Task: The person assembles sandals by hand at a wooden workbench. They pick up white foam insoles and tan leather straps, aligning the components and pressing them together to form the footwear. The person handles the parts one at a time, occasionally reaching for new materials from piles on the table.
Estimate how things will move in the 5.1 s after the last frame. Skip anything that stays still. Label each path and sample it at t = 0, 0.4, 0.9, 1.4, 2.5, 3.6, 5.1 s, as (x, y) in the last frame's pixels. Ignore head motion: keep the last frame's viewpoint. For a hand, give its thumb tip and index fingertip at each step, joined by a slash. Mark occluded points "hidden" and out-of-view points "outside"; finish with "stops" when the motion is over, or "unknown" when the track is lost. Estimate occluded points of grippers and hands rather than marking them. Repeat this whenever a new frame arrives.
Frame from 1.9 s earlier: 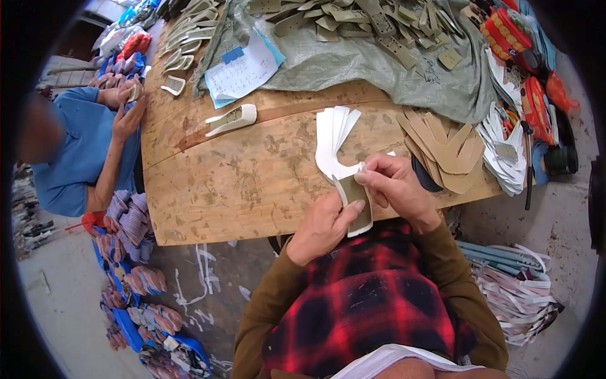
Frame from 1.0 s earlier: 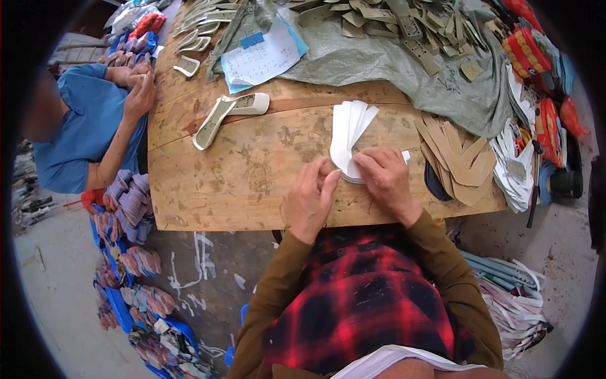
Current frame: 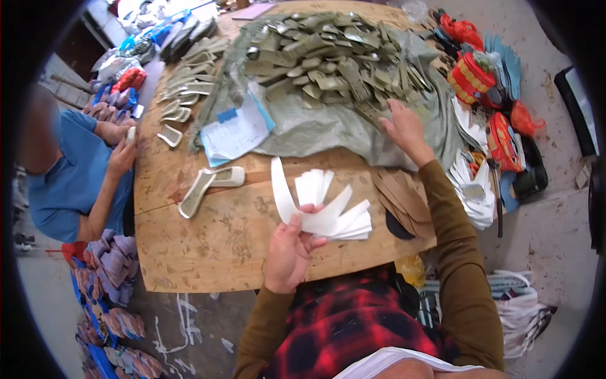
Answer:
single white U-shaped strip: (314, 222) (303, 220) (319, 230) (321, 238) (340, 235) (347, 235) (323, 247)
olive shank piece: hidden (352, 85) (350, 216) (345, 234) (353, 253) (355, 250) (340, 248)
left hand: (293, 215)/(311, 207) (285, 216)/(302, 204) (304, 222)/(323, 207) (311, 231)/(330, 215) (326, 248)/(324, 241) (319, 254)/(318, 249) (340, 256)/(342, 235)
right hand: (384, 118)/(391, 103) (350, 92)/(356, 81) (355, 221)/(350, 206) (346, 237)/(338, 220) (356, 259)/(352, 248) (352, 260)/(349, 248) (342, 257)/(338, 241)

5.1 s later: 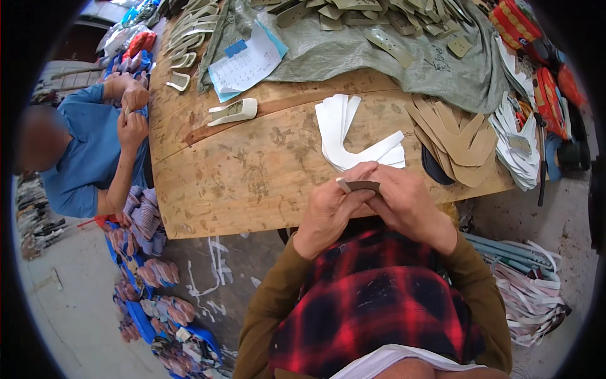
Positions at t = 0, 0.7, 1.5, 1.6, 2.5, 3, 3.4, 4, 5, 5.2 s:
single white U-shaped strip: (343, 184) (353, 172) (359, 174) (359, 179) (350, 194) (182, 148) (173, 149) stops
olive shank piece: (363, 187) (359, 200) (370, 177) (366, 176) (353, 193) (182, 148) (173, 149) stops
left hand: (367, 196)/(371, 171) (348, 196)/(348, 189) (349, 186)/(355, 171) (348, 182)/(350, 166) (352, 180)/(357, 177) (202, 153)/(191, 145) (283, 157)/(262, 139) (299, 143)/(281, 124) (450, 211)/(472, 186) (448, 202)/(469, 181)
right hand: (369, 198)/(364, 177) (368, 171)/(361, 166) (390, 166)/(370, 159) (400, 158)/(379, 151) (360, 166)/(362, 178) (405, 169)/(401, 168) (402, 182)/(408, 186) (400, 183)/(408, 192) (436, 227)/(430, 231) (429, 237)/(427, 238)

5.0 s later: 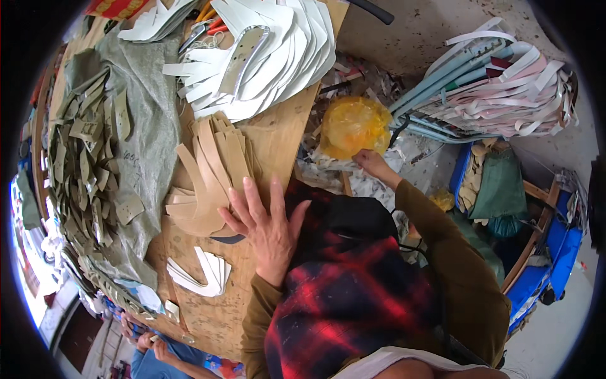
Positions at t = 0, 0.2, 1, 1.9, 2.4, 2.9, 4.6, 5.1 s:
right hand: (353, 156)/(355, 161) (364, 160)/(366, 160) unknown

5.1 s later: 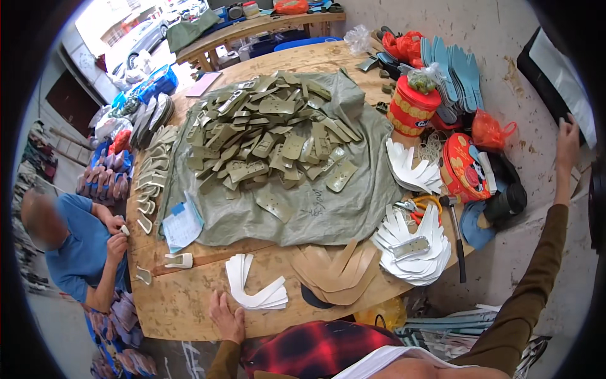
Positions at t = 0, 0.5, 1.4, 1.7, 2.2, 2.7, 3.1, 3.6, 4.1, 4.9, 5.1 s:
yellow plastic bag: (383, 314) (383, 314) (383, 314) (383, 314) (383, 314) (383, 314) (377, 311) (378, 310) (403, 317) (381, 313) (380, 313)
left hand: (241, 309)/(224, 295) (244, 308)/(227, 294) (261, 312)/(240, 290) (255, 308)/(235, 288) (244, 307)/(227, 288) (360, 333)/(369, 314) (327, 352)/(329, 336) (375, 338)/(383, 323) (410, 316)/(407, 315) (389, 310)/(393, 305) (401, 326)/(400, 305)
right hand: (563, 119)/(568, 112) (417, 88)/(416, 54) (304, 285)/(303, 279) (380, 303)/(374, 301) (406, 327)/(399, 330) (406, 330)/(405, 329) (405, 322)/(398, 320) (407, 319)/(400, 313) (434, 330)/(430, 320) (420, 332)/(419, 325) (429, 335)/(429, 329)

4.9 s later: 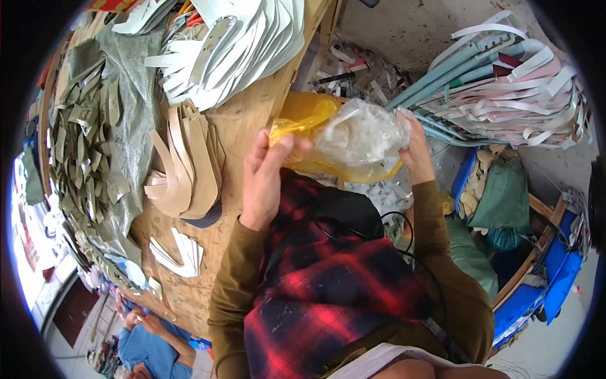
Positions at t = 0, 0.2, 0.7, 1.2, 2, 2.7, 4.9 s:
clear plastic bag: (362, 135) (373, 137) (392, 135) (438, 113) (192, 163) (173, 323) (173, 323)
left hand: (290, 141)/(294, 126) (338, 143)/(313, 114) (323, 132)/(321, 141) (343, 110)/(355, 122) (133, 329)/(132, 320) (216, 333)/(218, 343) (213, 267)/(184, 264)
right hand: (402, 117)/(396, 108) (417, 114)/(411, 105) (461, 115)/(453, 109) (512, 142)/(503, 124) (280, 58)/(238, 50) (149, 345)/(142, 326) unknown

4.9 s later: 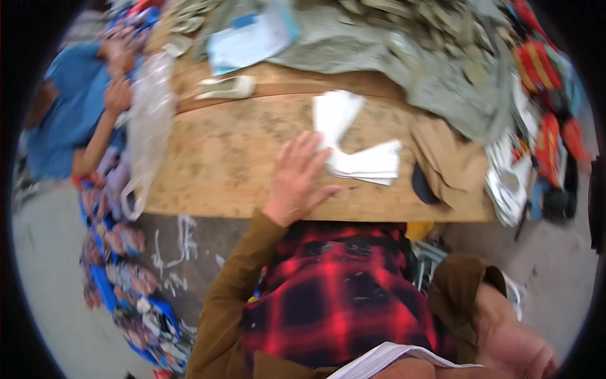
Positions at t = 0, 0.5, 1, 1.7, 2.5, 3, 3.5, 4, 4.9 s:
stack of white U-shaped strips: (350, 145) (350, 145) (350, 145) (338, 183) (332, 192) (375, 155) (448, 163) (430, 170) hidden
stack of tan U-shaped strips: (449, 161) (449, 161) (449, 161) (449, 161) (445, 160) (459, 146) (487, 126) (520, 146) (438, 149)
left hand: (335, 189)/(328, 148) (335, 179)/(329, 143) (351, 178)/(343, 136) (330, 224)/(331, 186) (311, 206)/(324, 197) (341, 160)/(353, 138) (428, 173)/(449, 164) (422, 215)/(434, 178) (355, 204)/(358, 197)

